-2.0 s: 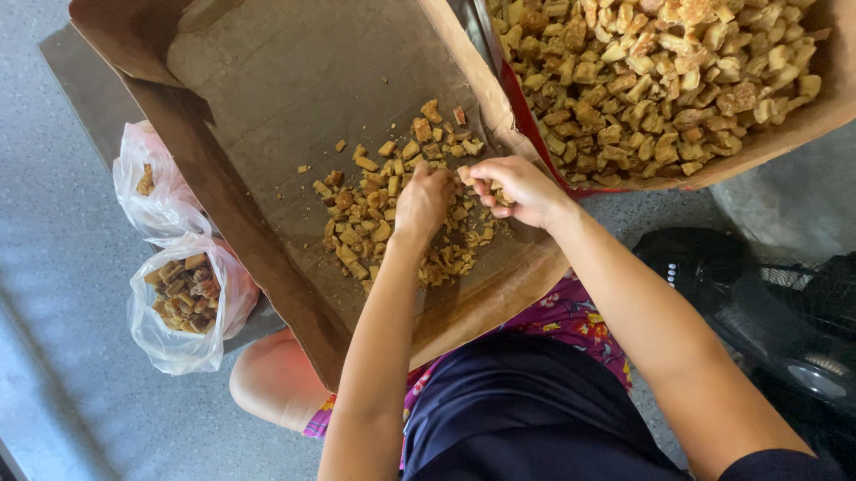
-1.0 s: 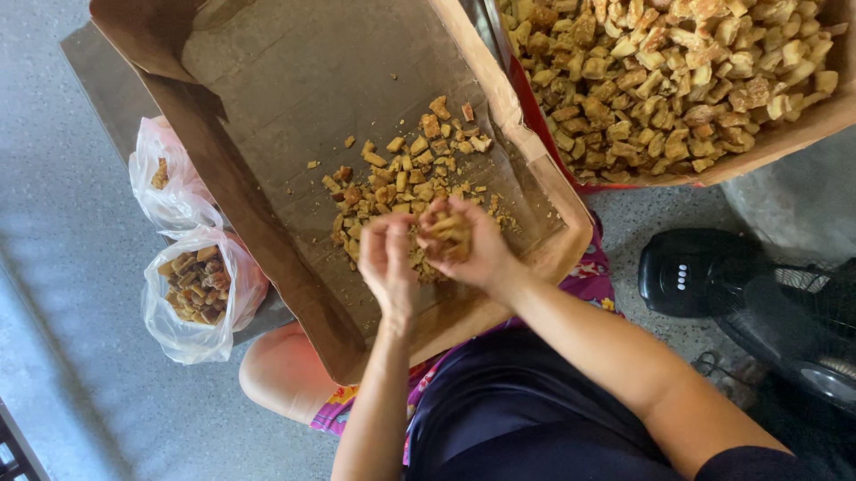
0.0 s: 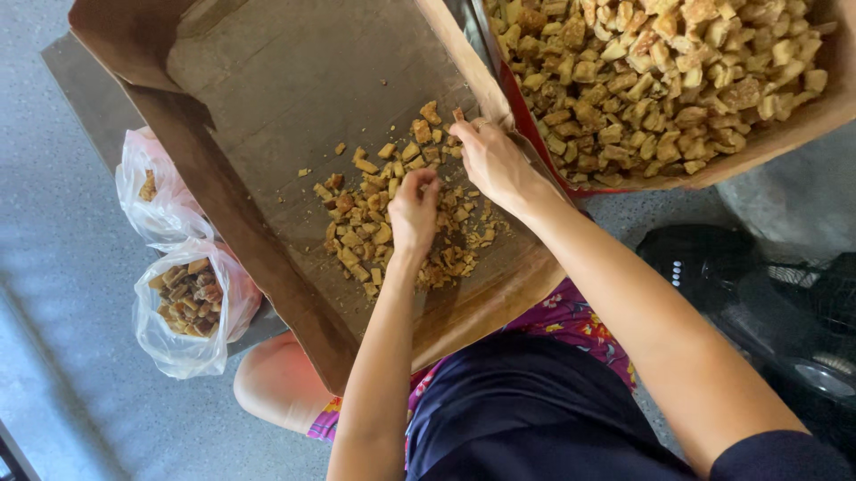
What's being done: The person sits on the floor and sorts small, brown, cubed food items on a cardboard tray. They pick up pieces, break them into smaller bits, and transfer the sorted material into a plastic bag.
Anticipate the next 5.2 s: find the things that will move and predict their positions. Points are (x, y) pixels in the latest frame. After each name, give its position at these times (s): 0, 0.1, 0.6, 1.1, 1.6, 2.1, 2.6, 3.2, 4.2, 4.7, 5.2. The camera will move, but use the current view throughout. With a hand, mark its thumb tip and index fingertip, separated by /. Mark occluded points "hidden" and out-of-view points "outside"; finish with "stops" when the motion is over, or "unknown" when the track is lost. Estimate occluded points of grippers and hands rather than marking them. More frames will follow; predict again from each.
small golden food piece: hidden hidden (446, 204) (447, 220) (424, 237) hidden hidden hidden hidden hidden hidden
handful of golden food cubes: hidden hidden hidden hidden hidden (474, 171) (494, 188) (507, 179) (483, 211) (487, 205) (490, 221)
left hand: (434, 182)/(433, 174) (423, 197)/(423, 186) (434, 218)/(437, 203) (442, 232)/(439, 217) (415, 239)/(421, 226) (407, 149)/(404, 146) (425, 129)/(423, 112) (437, 161)/(432, 161) (294, 225)/(280, 212) (161, 298)/(135, 295) (422, 155)/(418, 132)
right hand: (467, 146)/(459, 128) (477, 148)/(458, 120) (460, 196)/(455, 200) (472, 214)/(453, 202) (432, 152)/(430, 138) (463, 180)/(462, 173) (498, 182)/(491, 168) (513, 173)/(505, 162) (493, 179)/(465, 174) (491, 173)/(468, 171) (479, 178)/(472, 187)

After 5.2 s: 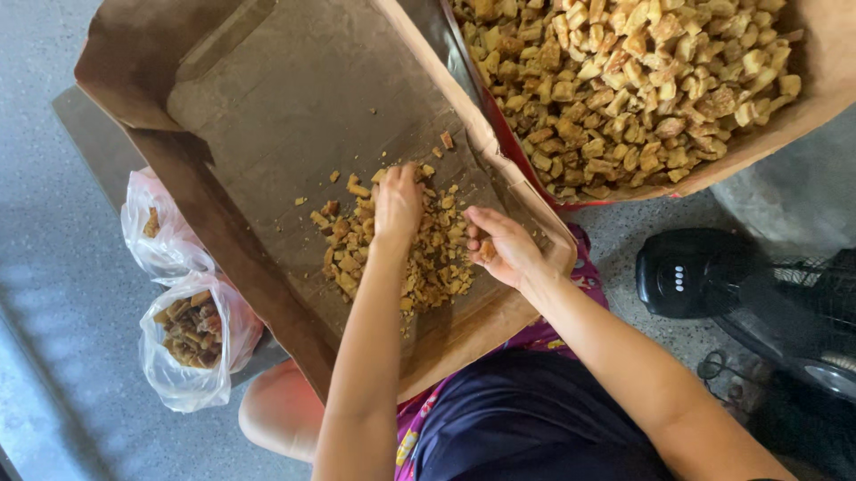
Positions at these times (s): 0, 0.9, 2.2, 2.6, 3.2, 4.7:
handful of golden food cubes: (486, 247) hidden (496, 175) hidden hidden hidden
handful of golden food cubes: hidden hidden hidden hidden (444, 218) (468, 210)
left hand: (418, 184)/(413, 162) (359, 177)/(354, 169) (367, 187)/(360, 174) (389, 196)/(389, 183) (406, 199)/(408, 184) (443, 206)/(447, 194)
right hand: (472, 207)/(466, 215) (463, 154)/(468, 147) (505, 130)/(492, 152) (628, 35)/outside (454, 182)/(436, 195) (495, 173)/(467, 183)

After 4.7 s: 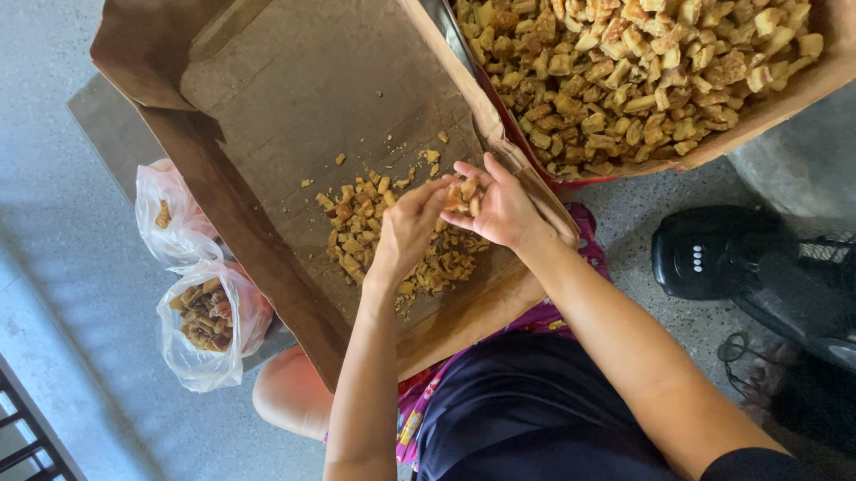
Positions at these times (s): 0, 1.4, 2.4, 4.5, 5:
handful of golden food cubes: (463, 196) (543, 180) (503, 199) hidden hidden
left hand: (434, 194)/(439, 182) (438, 205)/(434, 188) (431, 209)/(446, 202) (325, 248)/(314, 231) (333, 229)/(325, 213)
right hand: (488, 158)/(461, 169) (533, 147)/(523, 159) (497, 163)/(485, 173) unknown

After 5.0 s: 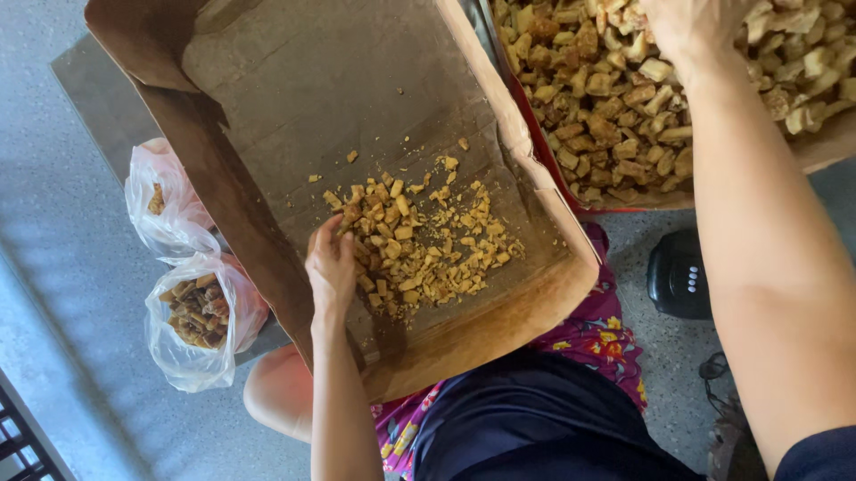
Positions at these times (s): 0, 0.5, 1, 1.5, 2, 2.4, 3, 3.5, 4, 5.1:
left hand: (346, 234)/(339, 216) (402, 204)/(403, 184) (398, 229)/(407, 207) (403, 218)/(402, 202) (410, 221)/(410, 209) (418, 233)/(416, 206) (425, 216)/(430, 199) (412, 219)/(424, 210) (410, 226)/(407, 212) (442, 235)/(455, 232)

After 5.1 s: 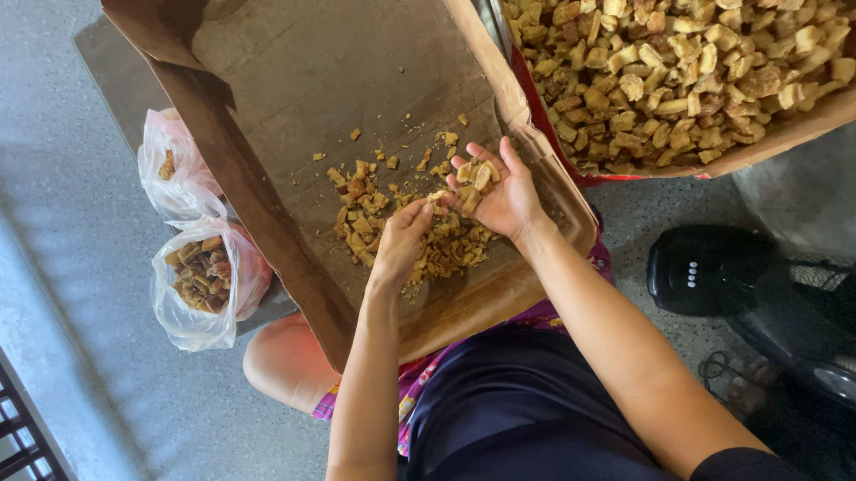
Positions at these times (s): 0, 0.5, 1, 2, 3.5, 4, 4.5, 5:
handful of golden food cubes: (475, 179) (498, 164) hidden hidden hidden hidden hidden hidden
handful of golden food cubes: hidden hidden hidden hidden (512, 184) (489, 189) (502, 185) (518, 178)
left hand: (433, 204)/(446, 204) (393, 188)/(390, 179) (411, 198)/(419, 191) (421, 223)/(413, 211) (415, 202)/(412, 191) (431, 178)/(432, 167) (430, 181)/(432, 169) (457, 254)/(457, 223)
right hand: (509, 142)/(471, 147) (499, 124)/(486, 146) (624, 20)/(637, 9) (471, 170)/(466, 163) (507, 150)/(500, 154) (497, 154)/(483, 164) (503, 151)/(485, 158) (514, 147)/(510, 155)

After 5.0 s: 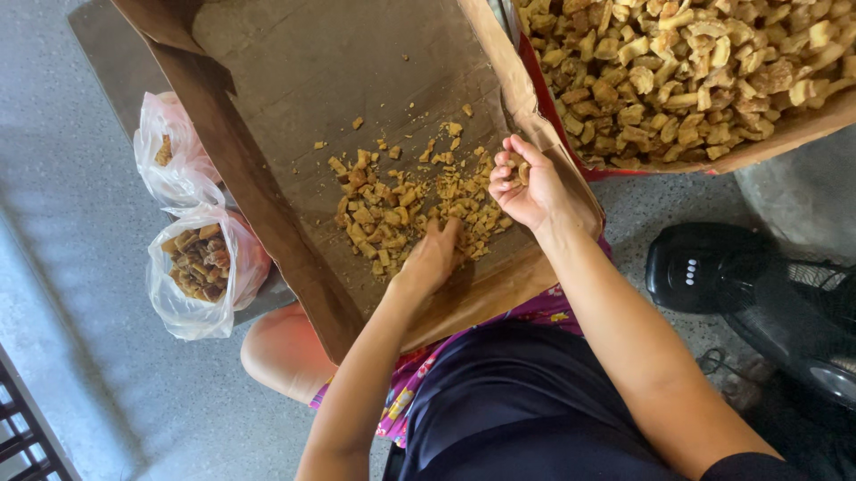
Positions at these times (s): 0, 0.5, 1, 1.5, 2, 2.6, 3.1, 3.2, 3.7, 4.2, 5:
handful of golden food cubes: (519, 170) (521, 167) (566, 148) (561, 153) (541, 157) (499, 185) (505, 186) (508, 188) (507, 184) (475, 191) (499, 189)
left hand: (455, 246)/(455, 216) (369, 177)/(373, 166) (437, 211)/(451, 195) (445, 190)/(448, 164) (426, 232)/(431, 230) (426, 225)/(424, 212) (283, 241)/(274, 234) (213, 264)/(200, 256) (359, 239)/(356, 224) (387, 210)/(389, 195) (373, 211)/(373, 191)
right hand: (515, 138)/(511, 146) (524, 133)/(517, 143) (559, 94)/(551, 113) (563, 110)/(553, 119) (541, 118)/(532, 128) (493, 153)/(484, 156) (498, 158)/(492, 160) (501, 160)/(495, 162) (497, 156)/(490, 158) (476, 159)/(466, 162) (489, 156)/(483, 155)

